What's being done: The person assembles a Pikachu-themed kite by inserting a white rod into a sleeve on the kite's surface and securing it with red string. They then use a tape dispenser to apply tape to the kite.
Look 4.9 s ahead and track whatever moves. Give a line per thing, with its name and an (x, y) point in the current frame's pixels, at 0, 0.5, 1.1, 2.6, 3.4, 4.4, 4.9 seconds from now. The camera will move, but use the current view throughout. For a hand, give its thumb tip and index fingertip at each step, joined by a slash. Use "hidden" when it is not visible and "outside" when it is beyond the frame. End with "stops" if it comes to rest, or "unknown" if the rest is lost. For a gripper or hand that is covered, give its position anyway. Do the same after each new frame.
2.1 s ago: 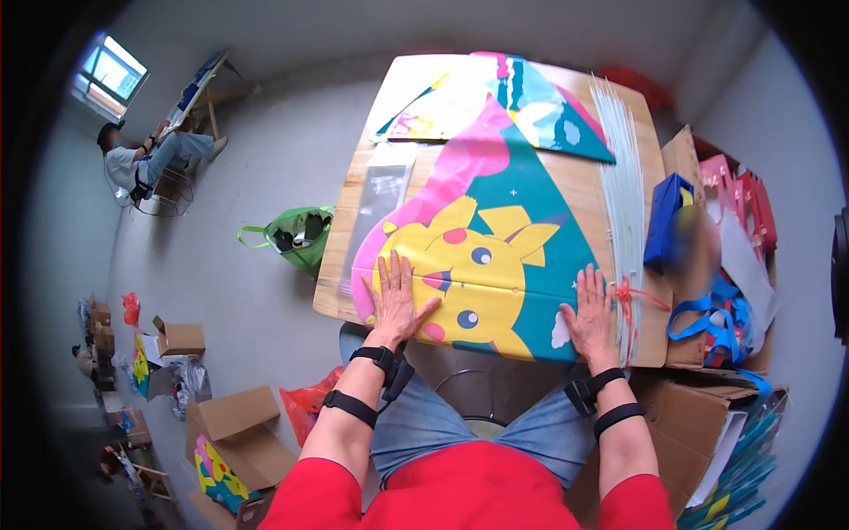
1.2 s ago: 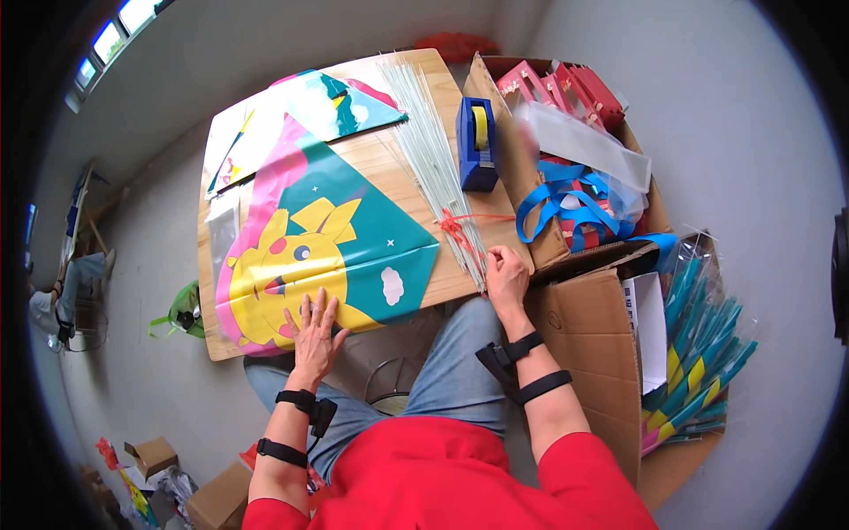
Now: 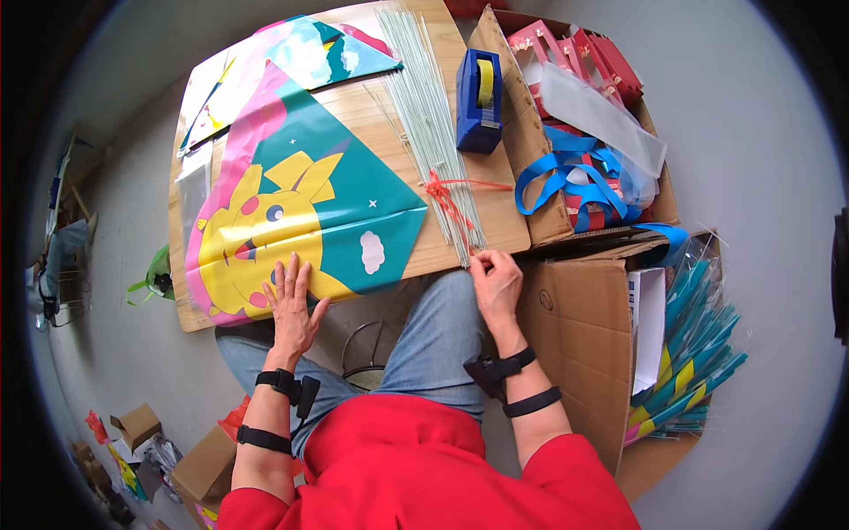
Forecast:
thin white rod: hidden hidden (505, 263) (469, 269) (473, 267) (528, 393) (487, 399)
right hand: (475, 260)/(480, 261) (477, 252)/(476, 258) (493, 397)/(489, 395) (633, 333)/(633, 336) (627, 323)/(624, 317) (679, 369)/(677, 352) (646, 373)/(640, 352)

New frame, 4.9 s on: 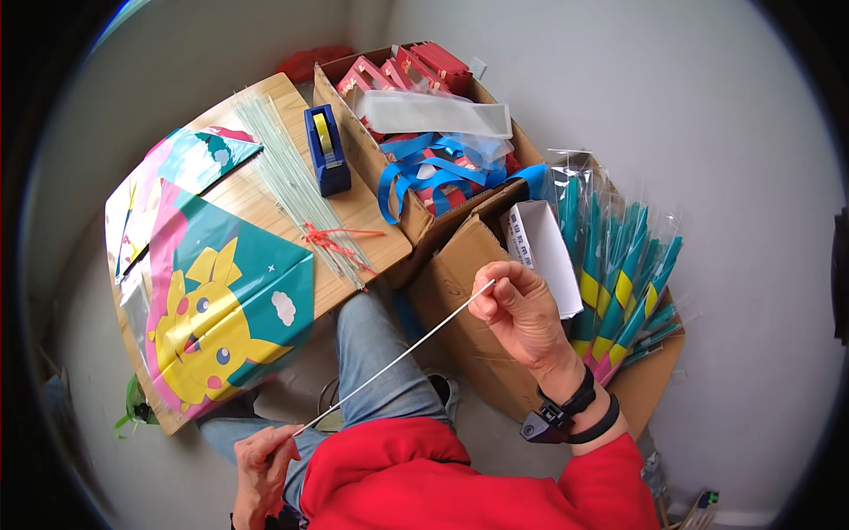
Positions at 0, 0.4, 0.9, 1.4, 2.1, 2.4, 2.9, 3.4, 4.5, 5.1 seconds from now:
thin white rod: (382, 372) (359, 380) (299, 402) (335, 271) (347, 302) (308, 286) (235, 318) (249, 315) (249, 342) (241, 328)
left hand: (289, 442)/(299, 431) (266, 445)/(273, 434) (274, 427)/(277, 412) (339, 336)/(349, 330) (365, 361)/(366, 354) (274, 363)/(277, 356) (202, 348)/(202, 341) (204, 354)/(204, 345) (223, 357)/(221, 348) (211, 353)/(210, 342)
right hand: (508, 287)/(490, 273) (481, 293)/(468, 281) (399, 344)/(405, 331) (332, 286)/(333, 275) (336, 285)/(331, 291) (316, 270)/(315, 269) (274, 304)/(266, 297) (315, 268)/(311, 259) (274, 272)/(271, 266) (271, 298)/(266, 290)

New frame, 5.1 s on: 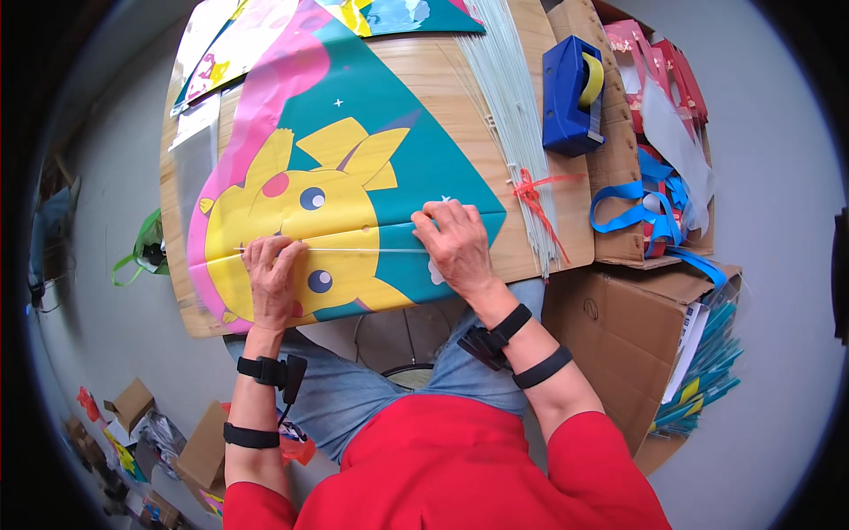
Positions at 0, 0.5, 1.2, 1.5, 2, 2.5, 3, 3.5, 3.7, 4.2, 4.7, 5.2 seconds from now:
thin white rod: (361, 250) (376, 232) (369, 230) (367, 233) (366, 229) (375, 226) (371, 225) (373, 224) (377, 224) (377, 223) (369, 223) (365, 226)
left hand: (294, 259)/(301, 246) (288, 257)/(294, 243) (347, 269)/(332, 232) (331, 278)/(304, 227) (331, 254)/(327, 235) (360, 235)/(358, 229) (358, 235)/(356, 229) (362, 231)/(360, 225) (363, 230)/(361, 224) (363, 230)/(360, 224) (362, 229)/(361, 224) (369, 227)/(364, 224)
right hand: (424, 232)/(422, 220) (423, 234)/(420, 226) (430, 224)/(425, 215) (431, 219)/(427, 216) (429, 220)/(425, 216) (422, 222)/(423, 220) (426, 220)/(424, 214) stops

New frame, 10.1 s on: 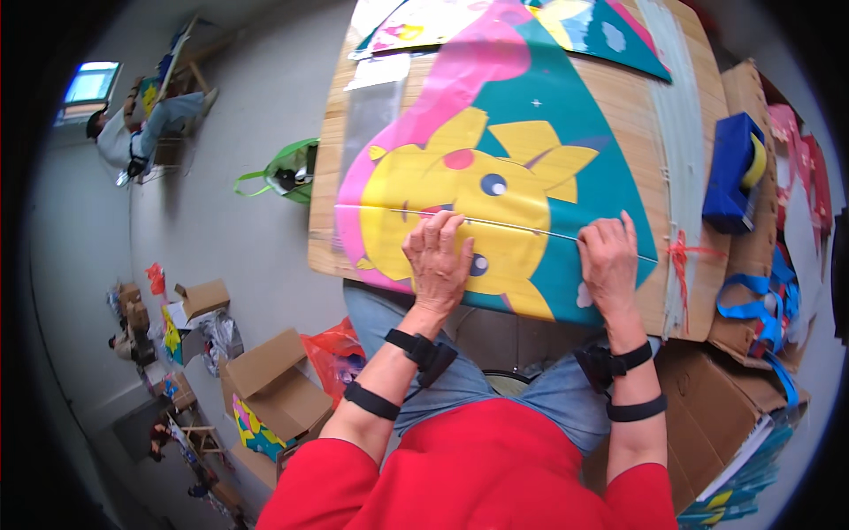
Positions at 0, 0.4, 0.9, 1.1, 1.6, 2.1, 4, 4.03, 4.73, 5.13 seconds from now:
left hand: (468, 240)/(459, 218) (456, 234)/(440, 214) (456, 234)/(440, 213) (455, 233)/(441, 214) (455, 235)/(440, 214) (450, 235)/(435, 210) (550, 356)/(560, 347) (554, 367)/(564, 358) (602, 378)/(611, 366) (596, 377)/(606, 368)

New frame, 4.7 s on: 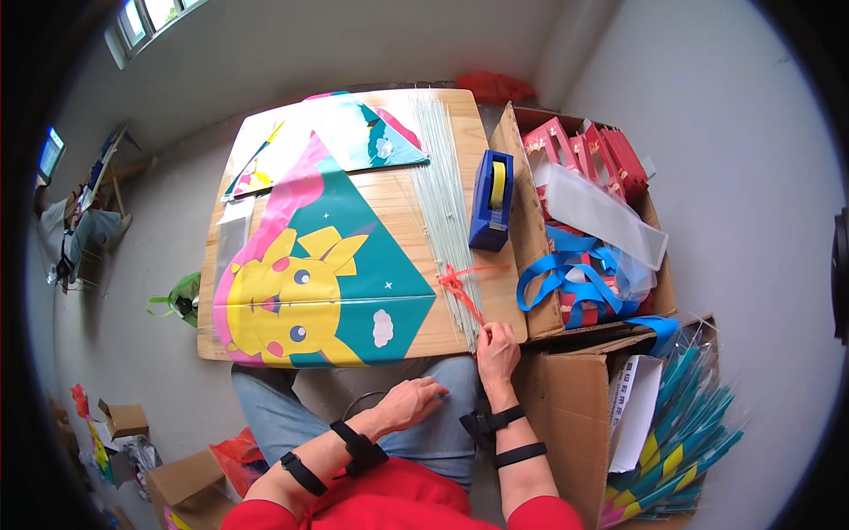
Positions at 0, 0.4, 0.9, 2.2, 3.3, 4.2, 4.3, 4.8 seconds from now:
thin white rod: hidden hidden hidden hidden (491, 368) (484, 351) (483, 351) (469, 349)
left hand: (438, 405)/(445, 394) (433, 406)/(441, 397) (432, 407)/(438, 397) (423, 412)/(430, 401) (474, 440)/(476, 431) (480, 418)/(481, 420) (478, 415)/(479, 417) (467, 410)/(468, 413)
right hand: (485, 329)/(487, 331) (491, 327)/(496, 326) (468, 295)/(472, 298) (479, 298)/(482, 300) (495, 441)/(492, 441) (473, 428)/(474, 427) (472, 426)/(472, 425) (518, 329)/(513, 336)

